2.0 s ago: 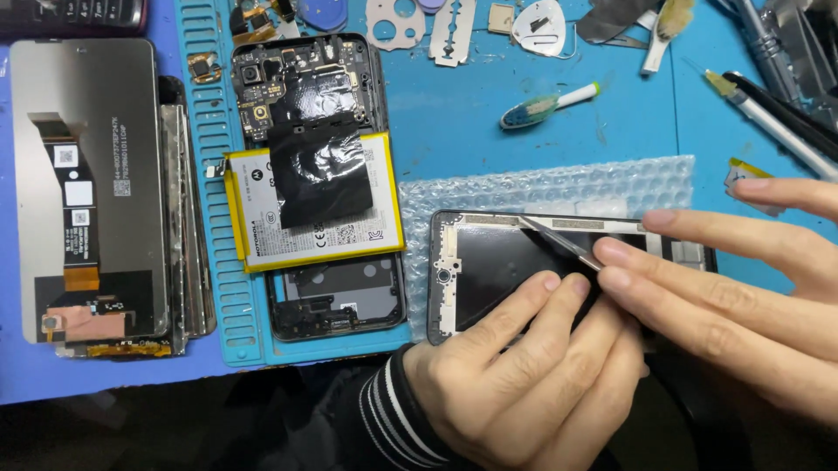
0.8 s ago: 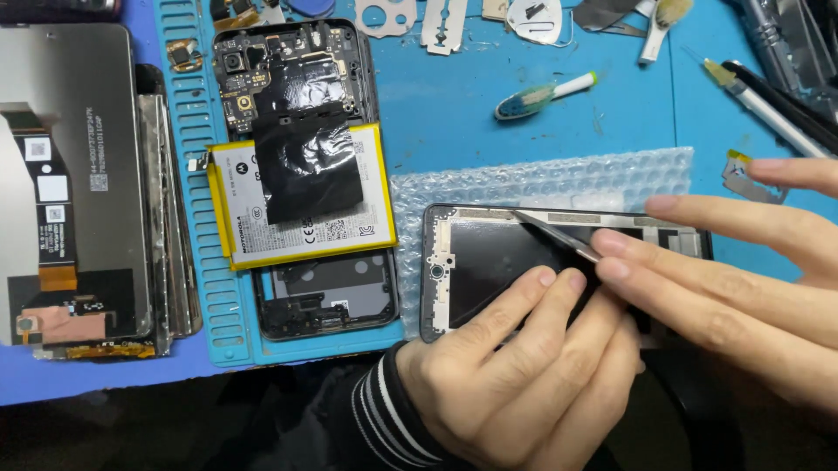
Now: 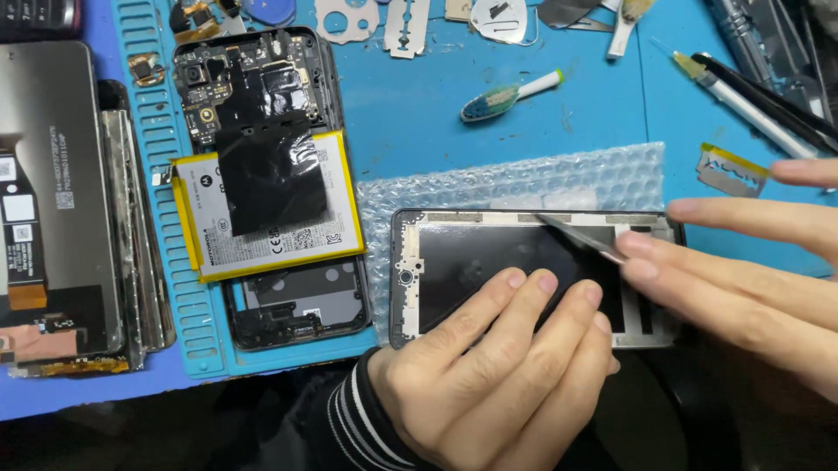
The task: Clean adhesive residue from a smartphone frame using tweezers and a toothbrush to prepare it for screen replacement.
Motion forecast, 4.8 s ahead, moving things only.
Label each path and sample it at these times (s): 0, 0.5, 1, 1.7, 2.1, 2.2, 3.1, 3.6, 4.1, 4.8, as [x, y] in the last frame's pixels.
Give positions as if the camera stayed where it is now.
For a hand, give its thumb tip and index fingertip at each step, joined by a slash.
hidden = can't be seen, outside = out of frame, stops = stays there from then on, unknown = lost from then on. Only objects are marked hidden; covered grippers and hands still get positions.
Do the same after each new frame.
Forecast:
black and silver smartphone frame: [538, 279] [543, 279] [548, 281] [553, 278] [554, 282] [555, 280] [552, 280] [552, 281] [546, 276] [546, 277]
metal scalpel: [615, 255] [655, 257] [646, 257] [660, 252] [671, 260] [672, 258] [671, 256] [686, 258] [769, 271] [711, 269]
right hand: [683, 334]/[619, 282] [705, 319]/[666, 280] [717, 319]/[662, 282] [744, 315]/[686, 279] [749, 317]/[691, 283] [753, 315]/[697, 279] [750, 303]/[688, 278] [750, 296]/[702, 276] [833, 333]/[798, 303] [801, 310]/[720, 281]

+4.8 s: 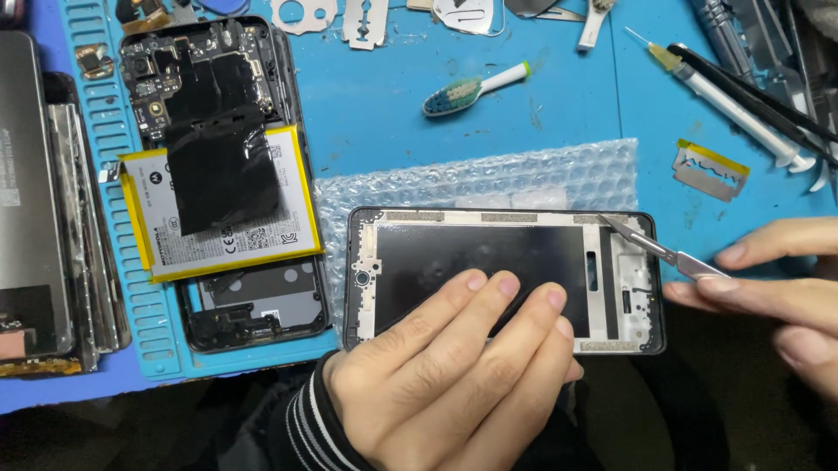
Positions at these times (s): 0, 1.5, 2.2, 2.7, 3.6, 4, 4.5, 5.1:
metal scalpel: [700, 270] [696, 270] [697, 271] [700, 269] [695, 259] [691, 262] [758, 254] [669, 282]
left hand: [568, 343]/[557, 322] [562, 342]/[553, 325] [562, 346]/[551, 325] [561, 345]/[553, 327] [560, 344]/[549, 323] [558, 348]/[547, 327] stops
right hand: [792, 317]/[710, 282] [778, 318]/[708, 285] [786, 321]/[708, 285] [785, 314]/[715, 276] [791, 293]/[707, 274] [784, 305]/[712, 270] [767, 345]/[775, 270] [700, 381]/[684, 338]

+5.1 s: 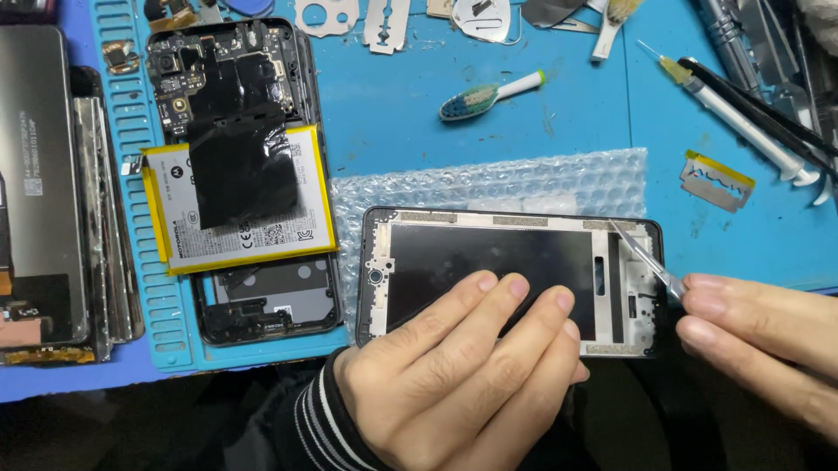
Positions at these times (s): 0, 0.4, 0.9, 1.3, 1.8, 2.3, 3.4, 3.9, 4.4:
black and silver smartphone frame: [512, 281] [511, 280] [508, 282] [507, 281] [507, 282] [507, 283] [507, 291] [477, 291] [466, 281]
metal scalpel: [673, 284] [675, 285] [661, 281] [681, 283] [667, 282] [653, 279] [623, 257] [754, 269] [734, 284]
left hand: [574, 343]/[564, 322] [576, 342]/[562, 324] [572, 340]/[560, 325] [570, 342]/[559, 327] [570, 342]/[557, 324] [569, 344]/[559, 324] [567, 357]/[559, 336] [544, 358]/[524, 340] [515, 332]/[520, 331]
right hand: [700, 381]/[687, 339] [697, 380]/[686, 339] [696, 383]/[664, 344] [706, 371]/[690, 343] [698, 373]/[671, 342] [696, 375]/[653, 349] [671, 342]/[641, 302] [711, 256]/[730, 231] [676, 263]/[670, 227]

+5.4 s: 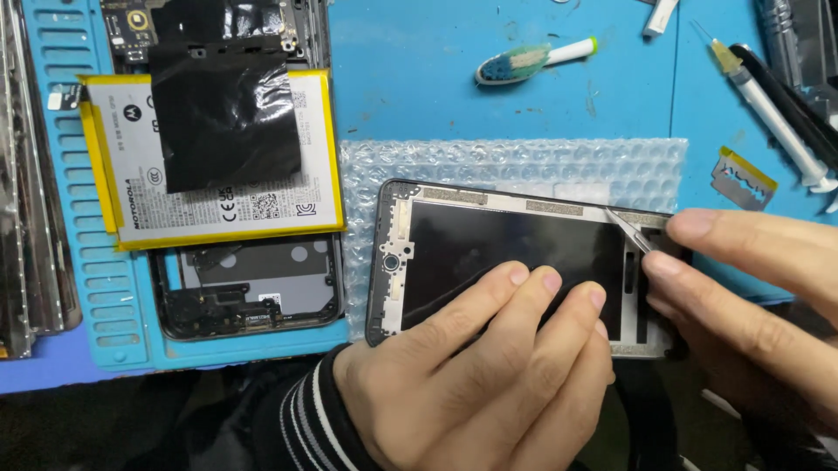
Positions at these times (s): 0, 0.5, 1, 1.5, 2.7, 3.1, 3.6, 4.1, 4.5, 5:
metal scalpel: [642, 245] [624, 232] [629, 235] [633, 229] [638, 233] [645, 236] [738, 233] [696, 207] [679, 211] [681, 215]
right hand: [669, 307]/[656, 274] [662, 301]/[636, 265] [663, 334]/[638, 273] [666, 334]/[643, 270] [692, 349]/[649, 280] [697, 334]/[659, 281] [774, 266]/[740, 232] [735, 201]/[664, 206] [708, 204]/[642, 212] [716, 207]/[656, 210]

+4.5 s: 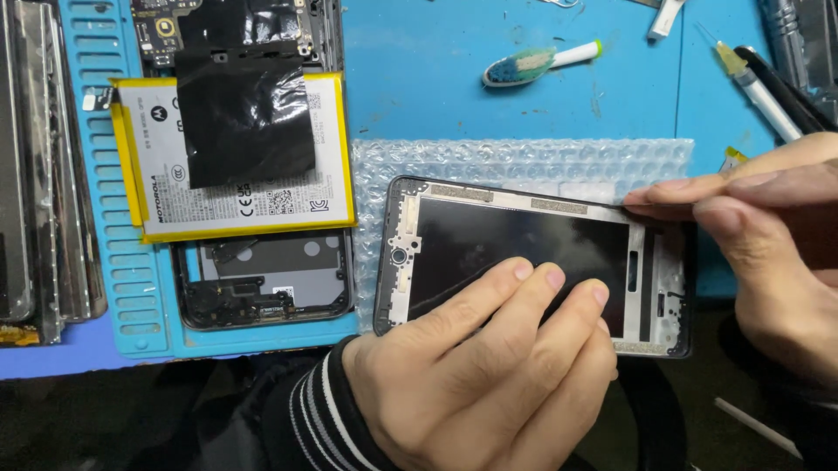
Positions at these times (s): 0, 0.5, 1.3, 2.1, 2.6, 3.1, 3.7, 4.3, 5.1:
black and silver smartphone frame: [534, 267] [537, 267] [538, 273] [541, 275] [543, 276] [549, 278] [541, 276] stops
metal scalpel: [687, 204] [689, 208] [701, 215] [709, 228] [726, 232] [738, 240] [719, 249] [702, 291] [717, 297]
left hand: [589, 316]/[598, 319] [588, 313]/[602, 321] [592, 314]/[598, 327] [598, 318]/[598, 330] [609, 327]/[597, 327] [621, 340]/[607, 331] [609, 325]/[595, 330] [617, 335]/[603, 326] [601, 322]/[599, 328]
right hand: [716, 196]/[651, 206] [724, 199]/[664, 203] [733, 208]/[690, 204] [738, 214]/[700, 219] [778, 235]/[804, 213] [771, 233]/[734, 220] [748, 282]/[802, 262] [703, 330]/[700, 306] [710, 341]/[708, 313]

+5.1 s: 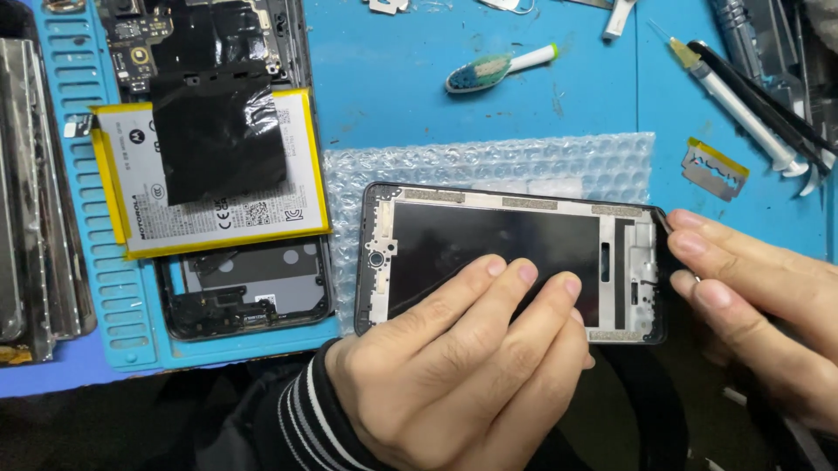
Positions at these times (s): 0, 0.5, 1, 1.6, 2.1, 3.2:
black and silver smartphone frame: [511, 264] [508, 263] [509, 263] [511, 266] [527, 282] [517, 379]
metal scalpel: [695, 277] [695, 277] [686, 275] [733, 349] [698, 376] [672, 380]
left hand: [570, 305]/[569, 311] [580, 321]/[567, 313] [582, 324]/[567, 313] [584, 323]/[570, 315] [589, 356]/[599, 333] [406, 388]/[453, 345]
right hand: [693, 322]/[686, 293] [690, 316]/[691, 290] [701, 306]/[675, 249] [677, 311]/[696, 284] [672, 293]/[675, 270] [634, 280]/[649, 249]

